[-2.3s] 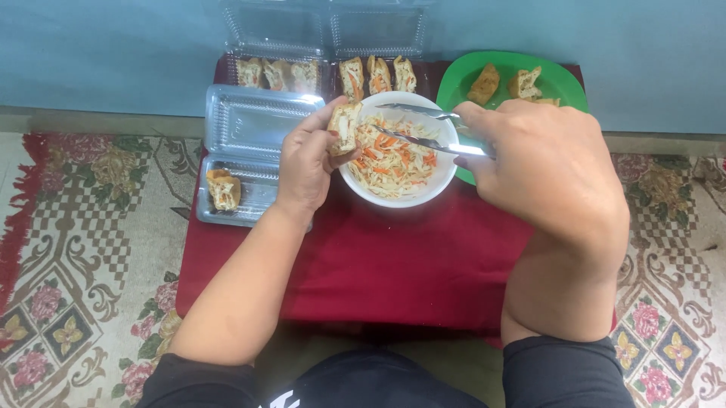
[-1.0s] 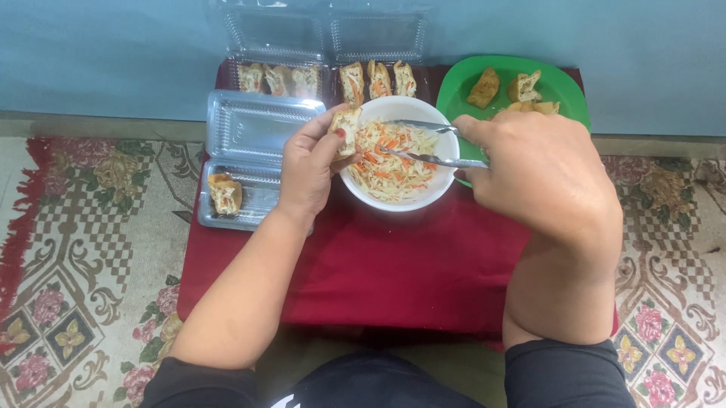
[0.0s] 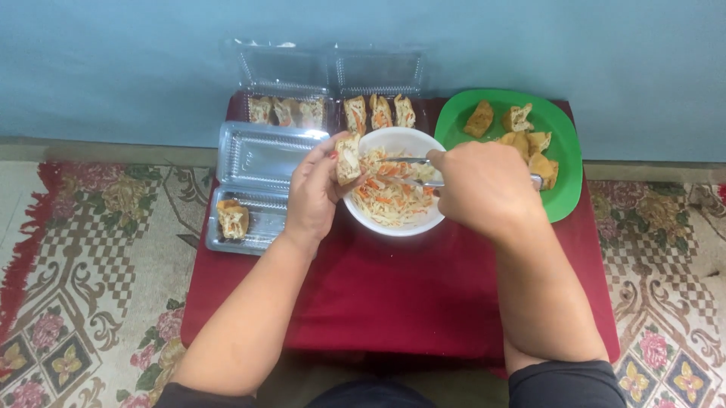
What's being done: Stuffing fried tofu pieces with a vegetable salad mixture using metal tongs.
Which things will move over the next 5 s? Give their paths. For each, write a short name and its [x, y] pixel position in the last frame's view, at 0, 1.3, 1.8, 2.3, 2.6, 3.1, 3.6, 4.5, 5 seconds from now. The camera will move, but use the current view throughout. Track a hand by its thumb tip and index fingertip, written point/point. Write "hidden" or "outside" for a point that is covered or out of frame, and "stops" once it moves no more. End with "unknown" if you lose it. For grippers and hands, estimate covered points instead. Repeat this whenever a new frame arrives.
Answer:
metal tongs: [445, 173] [458, 165] [460, 166] [453, 163] [459, 159] [443, 175] [442, 169] [447, 171] [449, 171]
left hand: [335, 154]/[344, 133] [336, 159]/[353, 134] [336, 155]/[347, 133] [338, 154]/[347, 133] [339, 164]/[349, 133] [342, 163]/[354, 136] [347, 165]/[356, 135] [353, 166]/[351, 136] [357, 174]/[346, 129]
right hand: [455, 192]/[442, 168] [484, 183]/[472, 160] [465, 183]/[469, 173] [459, 180]/[457, 169] [492, 180]/[469, 148] [455, 190]/[443, 161] [470, 190]/[455, 155] [456, 190]/[445, 167] [465, 187]/[457, 174]

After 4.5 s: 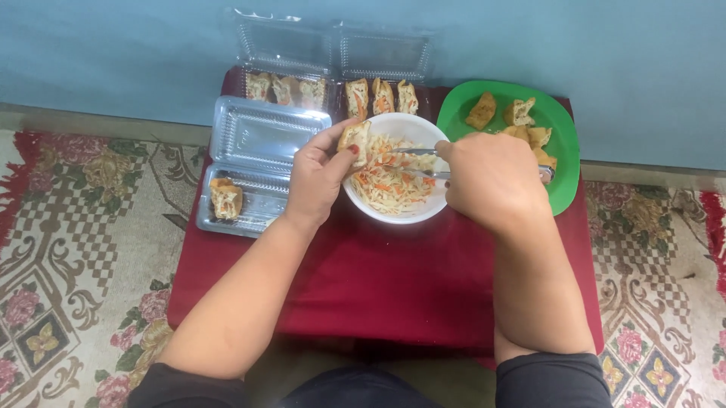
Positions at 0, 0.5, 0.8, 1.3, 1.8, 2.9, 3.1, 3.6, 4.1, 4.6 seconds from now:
metal tongs: [451, 164] [454, 164] [465, 154] [458, 163] [450, 162] [445, 163] [441, 162] [456, 145] [444, 147] [443, 155]
left hand: [357, 153]/[356, 122] [362, 161]/[352, 115] [360, 171]/[354, 115] [368, 169]/[355, 116] [367, 168]/[354, 116] [367, 169]/[354, 116] [367, 168]/[354, 116] [361, 171]/[355, 118] stops
right hand: [459, 183]/[449, 160] [470, 181]/[462, 167] [492, 171]/[475, 135] [472, 181]/[453, 155] [457, 179]/[444, 162] [454, 185]/[437, 156] [450, 182]/[435, 159] [485, 161]/[459, 128] [465, 169]/[445, 125] [454, 179]/[453, 145]

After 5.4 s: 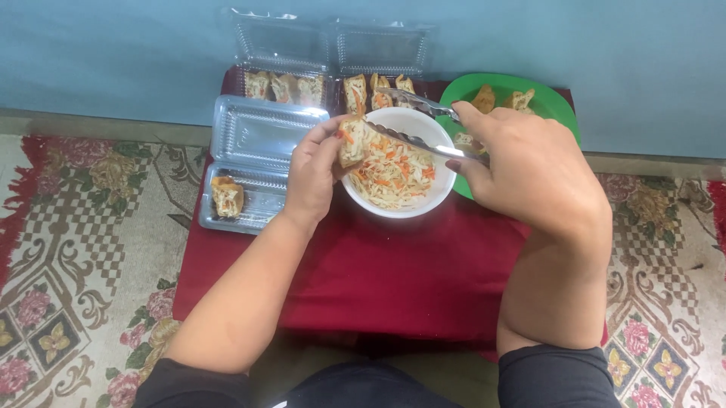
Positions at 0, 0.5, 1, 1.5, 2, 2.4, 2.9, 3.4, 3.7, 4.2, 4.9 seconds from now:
metal tongs: [454, 134] [456, 138] [455, 152] [439, 154] [453, 147] [438, 150] [434, 148] [443, 156] [446, 154] [449, 152] [451, 131]
right hand: [463, 165]/[463, 109] [474, 170]/[473, 115] [469, 175]/[448, 142] [451, 175]/[437, 147] [492, 172]/[460, 137] [461, 170]/[445, 137] [454, 171]/[440, 129] [468, 181]/[452, 135] [475, 180]/[458, 134] [478, 177]/[461, 137] [472, 164]/[460, 105]

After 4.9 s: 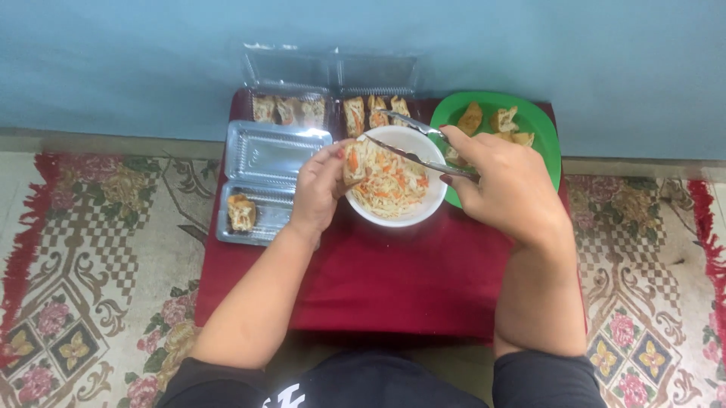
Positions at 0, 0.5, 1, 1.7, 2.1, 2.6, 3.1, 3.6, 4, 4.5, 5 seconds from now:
fried tofu piece: [357, 162] [354, 159] [343, 174] [301, 173] [303, 153] [318, 153] [329, 156] [334, 158] [328, 155] [335, 157] [338, 157]
metal tongs: [440, 153] [451, 166] [449, 167] [445, 172] [445, 172] [453, 174] [442, 179] [429, 187] [431, 197] [417, 200] [443, 184]
left hand: [341, 157]/[354, 143] [361, 170]/[352, 141] [352, 183]/[340, 160] [309, 177]/[291, 157] [310, 158]/[295, 140] [325, 160]/[310, 137] [348, 180]/[316, 139] [353, 179]/[319, 140] [350, 174]/[314, 137] [356, 175]/[320, 138] [356, 177]/[324, 139]
right hand: [458, 180]/[447, 131] [444, 188]/[469, 152] [444, 185]/[466, 153] [438, 188]/[461, 159] [438, 188]/[462, 159] [447, 192]/[468, 159] [452, 198]/[444, 172] [435, 200]/[425, 174] [438, 210]/[428, 186] [425, 212]/[412, 192] [457, 206]/[451, 178]

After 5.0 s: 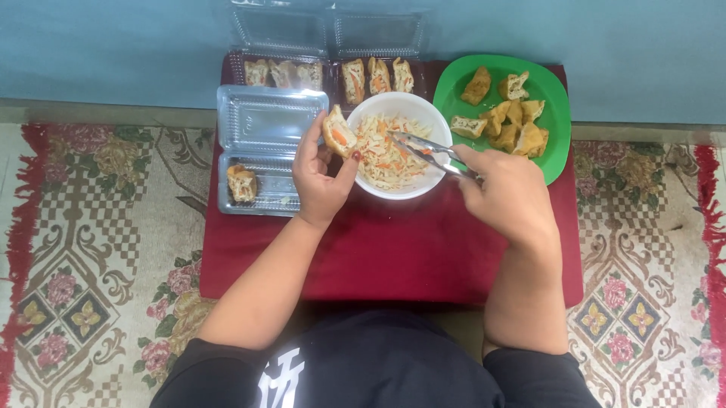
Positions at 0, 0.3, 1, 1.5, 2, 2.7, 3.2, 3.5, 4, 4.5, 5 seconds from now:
metal tongs: [448, 160] [449, 163] [443, 162] [412, 164] [439, 148] [457, 166] [412, 166] [407, 168] [419, 167] [427, 177] [447, 176]
left hand: [359, 153]/[324, 113] [360, 155]/[326, 114] [362, 156]/[329, 114] [363, 158]/[332, 114] [360, 159]/[327, 114] [346, 152]/[329, 114] [342, 147]/[330, 122] [340, 146]/[327, 116] [342, 145]/[329, 113] [350, 146]/[332, 127] [346, 149]/[332, 133]
right hand: [462, 183]/[457, 153] [457, 183]/[455, 154] [460, 187]/[453, 156] [426, 189]/[418, 159] [449, 180]/[448, 137] [475, 186]/[461, 164] [425, 192]/[420, 163] [419, 195]/[415, 163] [432, 199]/[432, 161] [442, 210]/[443, 175] [463, 213]/[465, 175]

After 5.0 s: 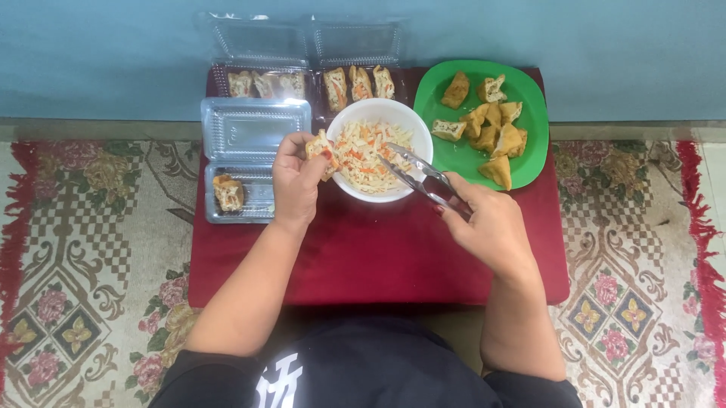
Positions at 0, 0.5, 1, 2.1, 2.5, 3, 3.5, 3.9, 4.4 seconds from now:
fried tofu piece: [321, 153] [321, 127] [323, 124] [334, 132] [335, 134] [339, 143] [344, 135] [340, 137] [335, 138]
metal tongs: [429, 180] [427, 157] [428, 148] [423, 145] [420, 145] stops
left hand: [330, 158]/[315, 144] [322, 128]/[320, 107] [322, 127]/[323, 102] [337, 147]/[336, 114] [331, 139]/[335, 114] [343, 144]/[341, 120] [327, 135]/[338, 112] [333, 144]/[336, 116] [331, 144]/[334, 118]
right hand: [447, 216]/[447, 179] [428, 185]/[444, 147] [419, 166]/[443, 133] [417, 166]/[440, 135] [416, 167]/[440, 136] stops

